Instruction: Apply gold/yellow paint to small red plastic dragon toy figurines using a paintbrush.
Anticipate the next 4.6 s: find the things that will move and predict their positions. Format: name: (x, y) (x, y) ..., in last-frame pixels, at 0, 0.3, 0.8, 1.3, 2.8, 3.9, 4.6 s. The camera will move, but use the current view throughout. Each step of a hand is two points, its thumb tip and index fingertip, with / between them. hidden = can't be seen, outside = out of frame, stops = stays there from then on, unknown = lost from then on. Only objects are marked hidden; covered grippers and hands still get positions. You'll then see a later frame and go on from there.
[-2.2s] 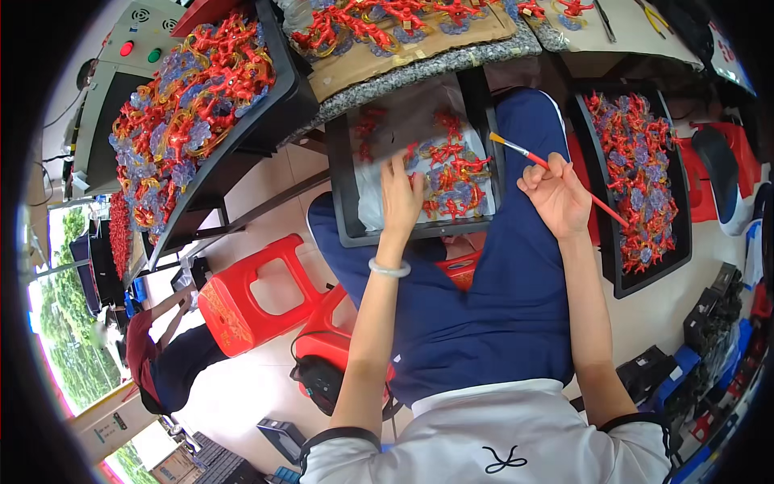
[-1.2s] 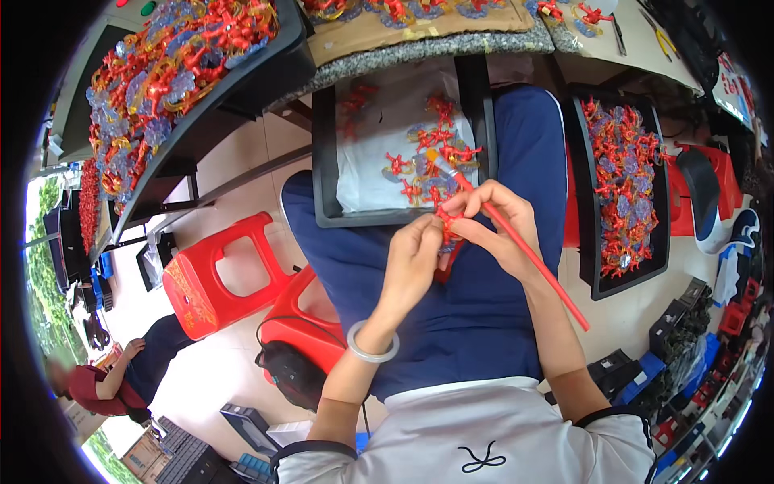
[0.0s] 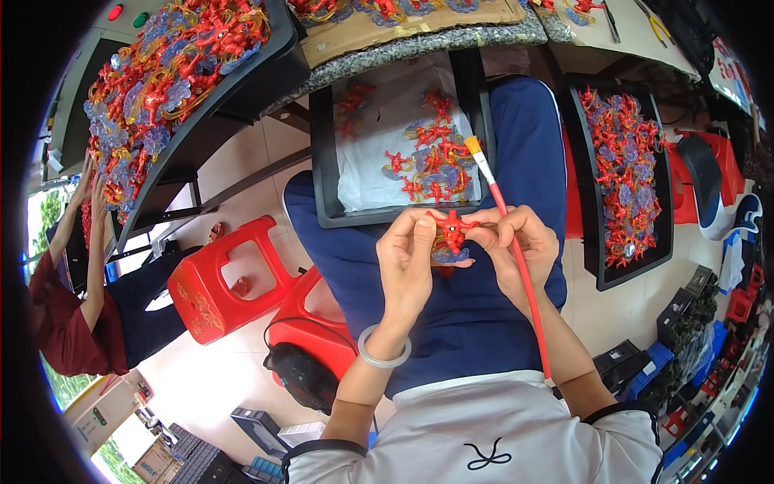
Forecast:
red-handled paintbrush: (516, 248) (517, 245) (518, 237) (509, 251) (531, 238) (661, 240) (540, 222)
left hand: (425, 215)/(444, 217) (425, 214)/(443, 218) (442, 224)/(444, 211) (449, 240)/(445, 206) (458, 250)/(439, 199) (379, 179)/(375, 157) (400, 176)/(390, 150)
right hand: (477, 229)/(496, 239) (477, 226)/(498, 236) (473, 214)/(499, 220) (464, 230)/(489, 235) (461, 215)/(498, 222) (668, 191)/(669, 214) (525, 193)/(539, 212)

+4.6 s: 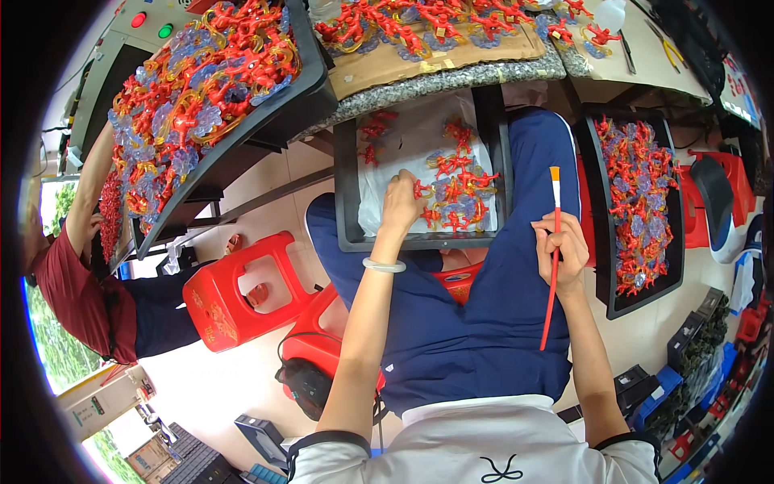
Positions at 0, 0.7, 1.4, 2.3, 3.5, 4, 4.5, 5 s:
red-handled paintbrush: (555, 257) (519, 279) (520, 285) (693, 231) (503, 269) (525, 266) (498, 280) (531, 285)
red toy figurine on blue base: (418, 190) (469, 260) (463, 258) hidden hidden hidden hidden hidden
red toy figurine on blue base: hidden hidden hidden hidden (459, 238) (462, 256) (431, 236) (462, 264)
left hand: (423, 204)/(413, 178) (461, 258)/(450, 230) (464, 267)/(457, 237) (410, 225)/(409, 210) (451, 251)/(452, 215) (449, 261)/(453, 228) (448, 243)/(459, 234) (477, 269)/(486, 273)
right hand: (542, 228)/(555, 247) (486, 252)/(505, 262) (483, 246)/(504, 260) (703, 191)/(705, 209) (461, 255)/(489, 245) (474, 268)/(501, 248) (462, 268)/(491, 275) (482, 258)/(514, 272)

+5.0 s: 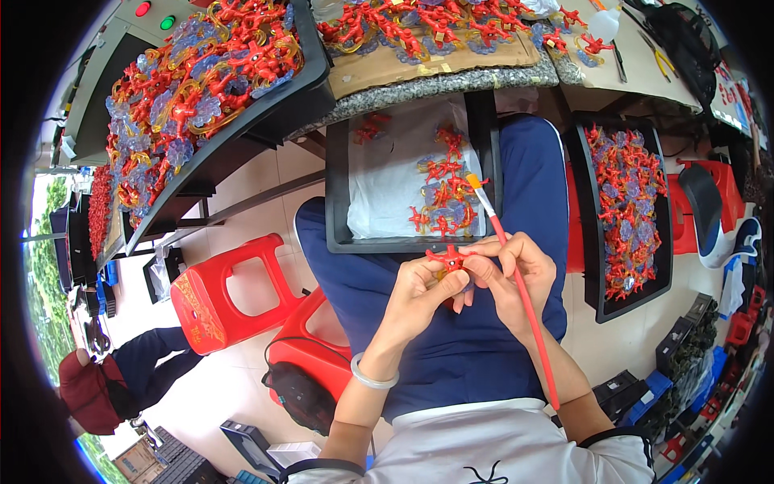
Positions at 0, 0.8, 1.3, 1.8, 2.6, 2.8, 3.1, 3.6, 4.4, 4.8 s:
red-handled paintbrush: (521, 286) (560, 250) (582, 270) (585, 260) (579, 300) (579, 309) (595, 284) (524, 290) (597, 263) (617, 254)
red toy figurine on blue base: (451, 265) (456, 248) (441, 241) (436, 245) (448, 250) (450, 251) (448, 254) (451, 261) hidden hidden
left hand: (466, 270)/(475, 275) (450, 266)/(461, 235) (440, 260)/(441, 233) (462, 269)/(421, 224) (453, 267)/(427, 229) (453, 267)/(428, 231) (459, 269)/(423, 228) (464, 276)/(431, 232) (399, 221)/(391, 194) (369, 143)/(364, 123)
right hand: (472, 259)/(504, 273) (536, 226)/(523, 201) (520, 260)/(517, 245) (543, 259)/(532, 255) (496, 290)/(500, 279) (488, 292)/(493, 283) (497, 283)/(503, 282) (480, 251)/(490, 251) (674, 248)/(670, 241) (622, 212)/(626, 225)

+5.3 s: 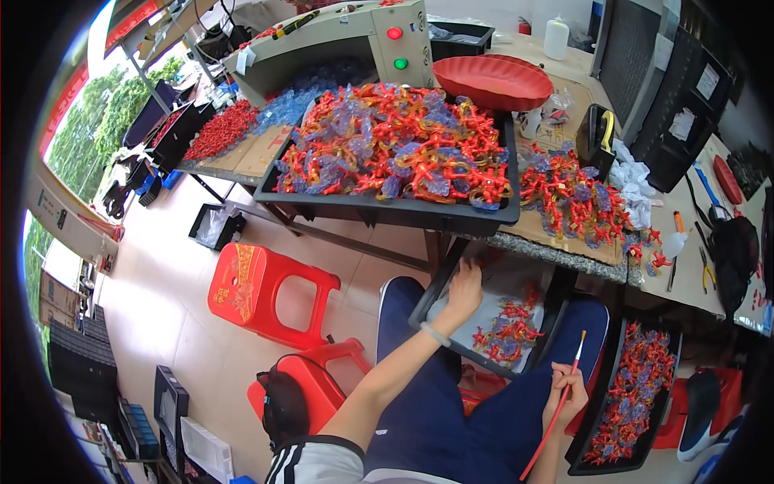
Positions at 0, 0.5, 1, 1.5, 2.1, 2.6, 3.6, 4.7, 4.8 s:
red-handled paintbrush: (559, 408) (536, 402) (536, 407) (531, 416) (540, 405) (574, 410) (594, 388) (570, 412) (557, 426)
red toy figurine on blue base: hidden (497, 363) (488, 376) (494, 380) (492, 408) (497, 362) (502, 372) (497, 373) (495, 375)
left hand: (472, 279)/(475, 258) (499, 379)/(499, 348) (497, 387)/(496, 351) (495, 389)/(502, 357) (492, 390)/(504, 382) (497, 380)/(502, 358) (501, 388)/(505, 371) (486, 369)/(505, 376) (484, 367)/(503, 374)
right hand: (557, 373)/(561, 385) (514, 366)/(527, 372) (509, 381)/(527, 391) (508, 385)/(524, 397) (506, 392)/(524, 394) (539, 395)/(535, 383) (544, 382)/(539, 384) (555, 388)/(550, 372) (527, 410)/(530, 389)

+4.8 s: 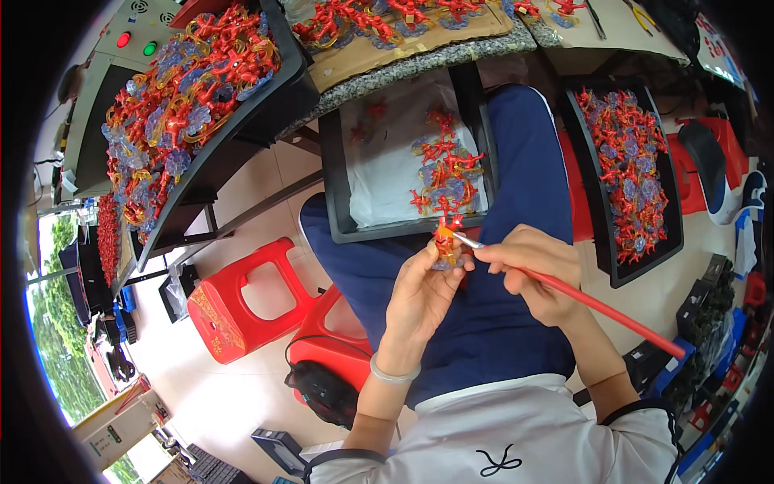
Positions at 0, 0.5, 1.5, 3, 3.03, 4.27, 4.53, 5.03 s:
red-handled paintbrush: (556, 283) (569, 243) (534, 272) (532, 217) (517, 217) (537, 201) (588, 237) (702, 234)
red toy figurine on blue base: (446, 244) (449, 252) (459, 257) (357, 204) (372, 208) (433, 231) (500, 229) hidden
left hand: (425, 244)/(456, 235) (429, 251)/(463, 246) (437, 241)/(448, 239) (313, 178)/(331, 182) (335, 180)/(351, 187) (448, 235)/(416, 192) (492, 236)/(466, 192) (387, 194)/(375, 174)
right hand: (501, 281)/(489, 248) (512, 228)/(501, 216) (473, 240)/(478, 233) (449, 202)/(463, 177) (425, 198)/(455, 168) (447, 211)/(480, 197) (505, 212)/(534, 206) (710, 190)/(707, 207)

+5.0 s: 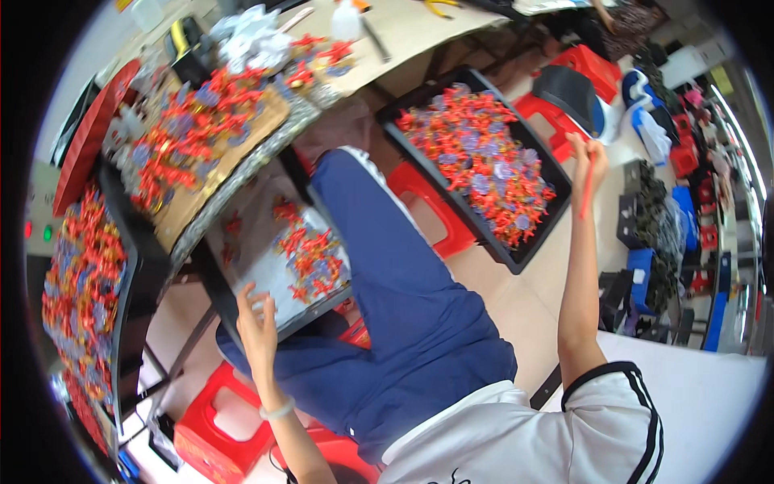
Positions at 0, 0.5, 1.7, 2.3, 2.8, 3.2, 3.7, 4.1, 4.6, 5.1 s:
red-handled paintbrush: (589, 179) (380, 288) (391, 286) (382, 289) (552, 182) (464, 255) (407, 280) (375, 323) (372, 305) (361, 273)
red toy figurine on blue base: hidden (299, 260) (324, 317) (326, 315) hidden hidden hidden hidden hidden hidden
red toy figurine on blue base: hidden hidden (286, 299) (286, 299) (286, 299) (280, 287) (280, 321) (283, 366) (286, 385) (311, 372)
left hand: (271, 299)/(255, 285) (309, 261)/(297, 252) (333, 322)/(313, 316) (327, 324)/(318, 305) (307, 296)/(289, 283) (307, 288)/(289, 270) (343, 311)/(315, 285) (324, 323)/(301, 296) (321, 338)/(319, 327) (349, 341)/(351, 330)
right hand: (579, 135)/(584, 152) (353, 273)/(369, 279) (314, 296)/(347, 277) (321, 296)/(348, 280) (537, 144)/(557, 160) (417, 201)/(424, 214) (328, 273)/(350, 264) (319, 315)/(343, 304) (312, 306)/(335, 293) (333, 289)/(353, 269)

